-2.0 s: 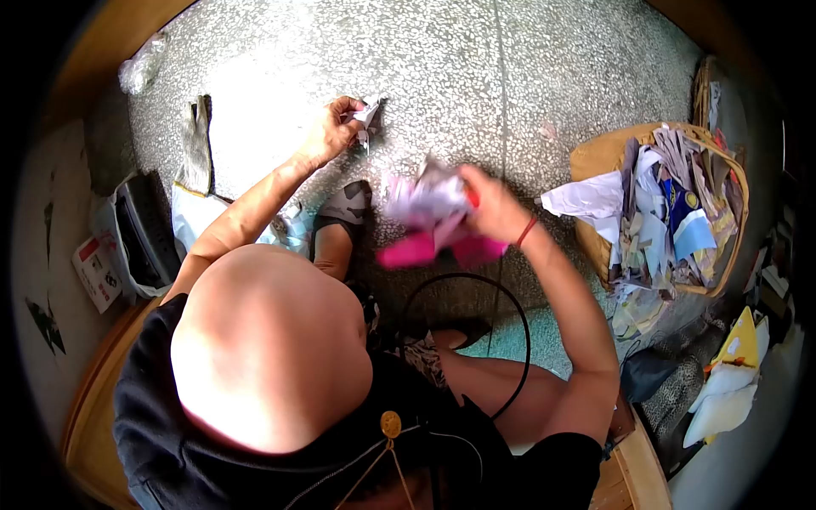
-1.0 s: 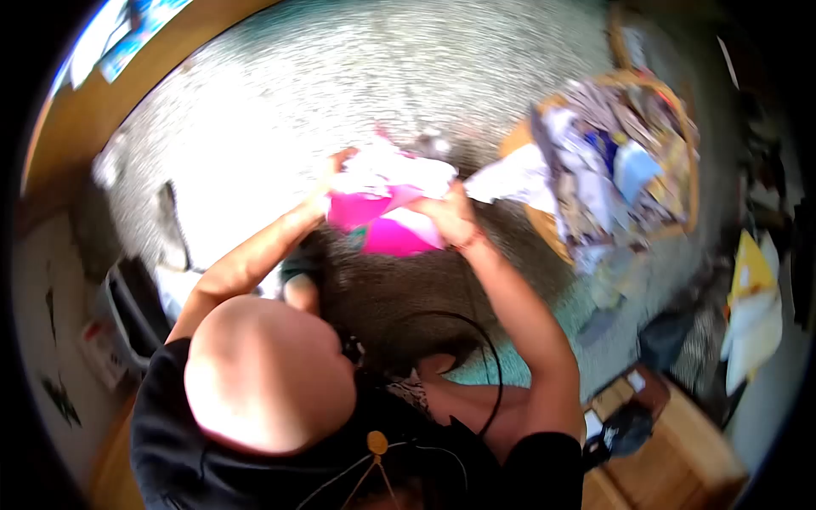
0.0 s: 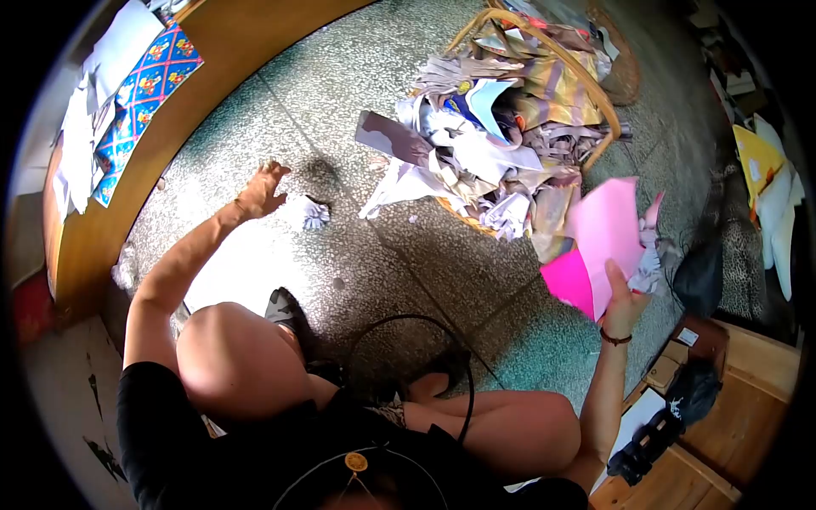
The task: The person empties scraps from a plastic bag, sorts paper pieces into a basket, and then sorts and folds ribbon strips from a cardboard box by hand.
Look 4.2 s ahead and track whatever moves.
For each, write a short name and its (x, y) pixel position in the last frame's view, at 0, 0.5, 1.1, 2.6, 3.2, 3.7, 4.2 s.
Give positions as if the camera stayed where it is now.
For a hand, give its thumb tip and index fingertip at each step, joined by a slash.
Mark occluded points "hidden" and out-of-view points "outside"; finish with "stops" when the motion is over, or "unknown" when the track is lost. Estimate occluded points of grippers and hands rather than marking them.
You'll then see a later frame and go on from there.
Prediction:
bunch of pink and white paper scraps: (602, 245) (429, 187) hidden hidden hidden hidden hidden
grey-white work glove: hidden hidden hidden (164, 319) (125, 262) hidden hidden
left hand: (286, 199)/(292, 175) (306, 217)/(311, 194) (387, 169)/(402, 156) (185, 301)/(166, 293) (134, 266)/(129, 267) unknown
right hand: (609, 260)/(627, 236) (462, 184)/(458, 171) (453, 168)/(454, 161) (462, 178)/(467, 176) (454, 179)/(461, 169) unknown

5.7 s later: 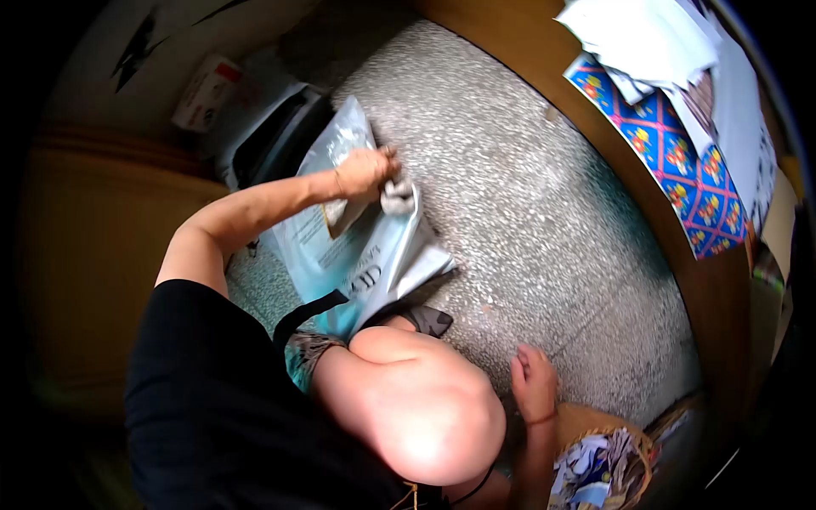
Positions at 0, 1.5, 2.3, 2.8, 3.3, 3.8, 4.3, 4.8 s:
grey-white work glove: (376, 198) (527, 236) (606, 289) (506, 273) (503, 278) (494, 265) (467, 226) (568, 339)
crumpled clear plastic wrap: hidden hidden hidden (499, 245) (500, 239) (499, 253) (499, 275) (584, 389)
LANGDI plastic zip bag with colored papers: (357, 236) (548, 304) (672, 339) (604, 316) stops
cardboard box of ribbon strips: (768, 265) (768, 265) (768, 265) (768, 265) (779, 268) (663, 338) (541, 325) (480, 235)
left hand: (381, 187)/(391, 175) (545, 240)/(542, 243) (618, 295)/(646, 275) (514, 269)/(520, 251) (511, 272)/(520, 252) (503, 255)/(513, 237) (499, 217)/(503, 222) (598, 340)/(606, 337)
right hand: (517, 362)/(522, 351) (604, 368)/(596, 352) (643, 446)/(654, 439) (769, 369)/(750, 357) (771, 315)/(767, 303) (628, 420)/(625, 410) (532, 399)/(532, 389) (603, 383)/(599, 352)

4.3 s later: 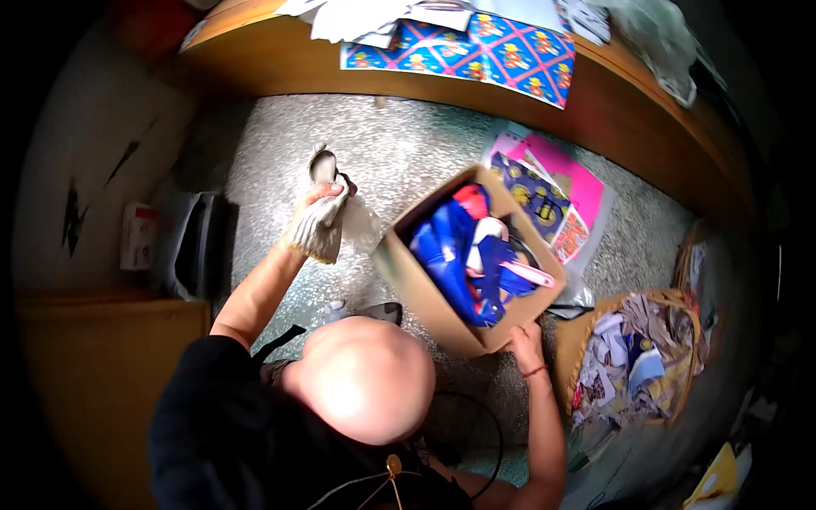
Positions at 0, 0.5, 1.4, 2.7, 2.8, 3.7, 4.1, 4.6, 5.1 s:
grey-white work glove: (323, 208) (448, 231) hidden hidden hidden hidden hidden hidden hidden
crumpled clear plastic wrap: (360, 223) (492, 257) (607, 356) (606, 369) stops
LANGDI plastic zip bag with colored papers: (546, 210) (546, 210) (546, 210) (546, 210) (546, 210) (546, 210) (546, 210) (546, 210) (572, 253)
cardboard box of ribbon strips: (472, 259) (369, 222) (369, 222) (367, 228) (368, 226) stops
pink lint roller: (506, 260) (506, 260) (506, 260) (506, 260) (390, 204) (444, 192) (504, 234) (484, 334) (492, 335)
left hand: (339, 187)/(348, 189) (475, 213)/(492, 209) (473, 303)/(481, 299) (369, 267)/(383, 260) (366, 252)/(379, 240) (369, 233)/(372, 189) (384, 240)/(397, 210) (446, 234)/(459, 216) (481, 277)/(484, 274)
right hand: (509, 324)/(503, 316) (534, 252)/(522, 236) (599, 375)/(608, 366) (419, 229)/(424, 208) (422, 221)/(426, 202) (456, 242)/(469, 241) (486, 274)/(485, 279) (483, 378)/(486, 378) (534, 322)/(541, 317)

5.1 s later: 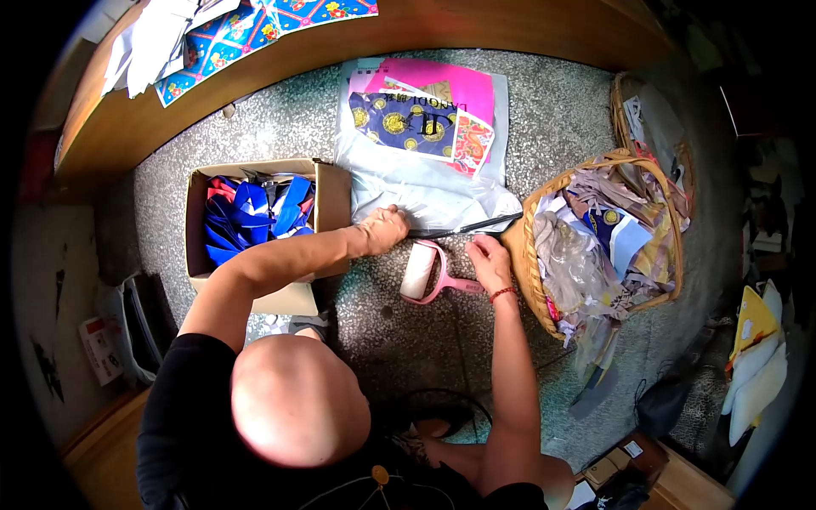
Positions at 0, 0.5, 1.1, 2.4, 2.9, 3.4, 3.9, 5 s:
LANGDI plastic zip bag with colored papers: (425, 149) (436, 125) (425, 144) (422, 147) (425, 146) stops
black ribbon strip: hidden hidden hidden hidden hidden hidden (287, 244) (302, 254)
bunch of blue ribbon strips: hidden hidden (281, 217) (276, 213) (283, 227) (217, 207) (247, 215) (243, 203)
left hand: (391, 225)/(394, 220) (401, 149)/(402, 148) (267, 247)/(257, 197) (270, 240)/(263, 191) (274, 233)/(280, 212) (227, 195)/(233, 195) (231, 200)/(242, 188) (266, 203)/(273, 191)
right hand: (466, 246)/(475, 236) (509, 191)/(519, 174) (456, 200)/(467, 190) (375, 238)/(381, 220) (357, 247)/(362, 227) (304, 242)/(311, 215) (275, 224)/(275, 213) (298, 242)/(292, 230)

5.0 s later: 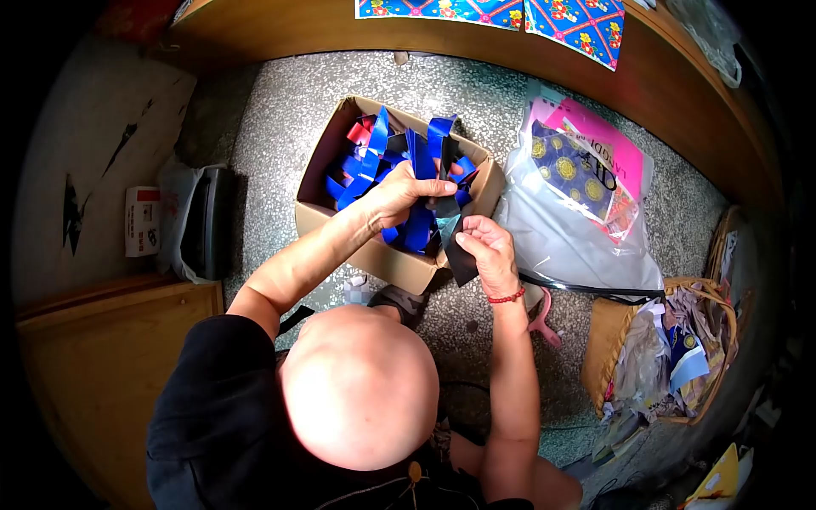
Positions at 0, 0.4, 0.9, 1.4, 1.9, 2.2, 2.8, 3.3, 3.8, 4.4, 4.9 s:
black ribbon strip: (458, 251) (463, 235) (476, 244) (491, 226) (527, 229) (534, 232) (443, 215) (368, 204) (368, 204) (368, 204) hidden
bunch of blue ribbon strips: (427, 172) (437, 180) (461, 203) (478, 196) (531, 188) (554, 187) (452, 214) (411, 223) stops
blue ribbon strip with pointed ends: hidden hidden hidden (438, 148) (487, 193) (485, 224) (450, 152) (542, 240) (545, 239) (552, 238) (519, 237)
left hand: (455, 188)/(461, 177) (473, 226)/(468, 221) (447, 150)/(431, 136) (447, 163)/(448, 156) (485, 205)/(497, 185) (501, 214)/(516, 215) (466, 169)/(470, 206) (531, 257)/(530, 274) (494, 232)/(499, 244) (532, 225)/(527, 231) (550, 226)/(536, 234)
right hand: (458, 237)/(455, 222) (435, 240)/(457, 206) (459, 231)/(460, 229) (486, 205)/(482, 197) (530, 204)/(528, 198) (543, 216)/(518, 201) (455, 196)/(456, 180) (574, 244)/(573, 245) (576, 251)/(577, 252) (549, 241)/(552, 237) (545, 242)/(549, 229)

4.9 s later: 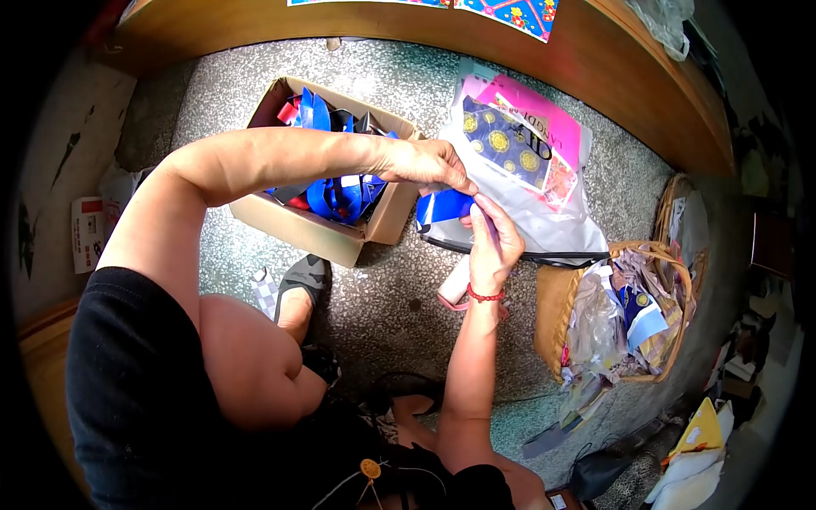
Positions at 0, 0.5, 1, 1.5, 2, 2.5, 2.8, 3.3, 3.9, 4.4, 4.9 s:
blue ribbon strip with pointed ends: (449, 205) (466, 212) (454, 222) (470, 209) (471, 204) (472, 199) (486, 211) (479, 204) (471, 210) (472, 210) (460, 215)
left hand: (479, 191)/(466, 201) (476, 182)/(472, 195) (466, 204)/(451, 209) (453, 182)/(442, 186) (447, 183)/(449, 201) (461, 170)/(464, 192) (457, 187)/(461, 186) (463, 198)/(475, 187) (459, 200)/(466, 184) (457, 199)/(476, 193) (445, 198)/(482, 202)
right hand: (477, 209)/(480, 196) (482, 216)/(481, 202) (468, 210)/(466, 206) (487, 208)/(487, 206) (493, 210)/(494, 207) (494, 209)/(495, 205) (503, 212)/(500, 203) (504, 212)/(499, 203) (495, 209)/(494, 205) (486, 215)/(498, 192) (476, 220)/(491, 193)

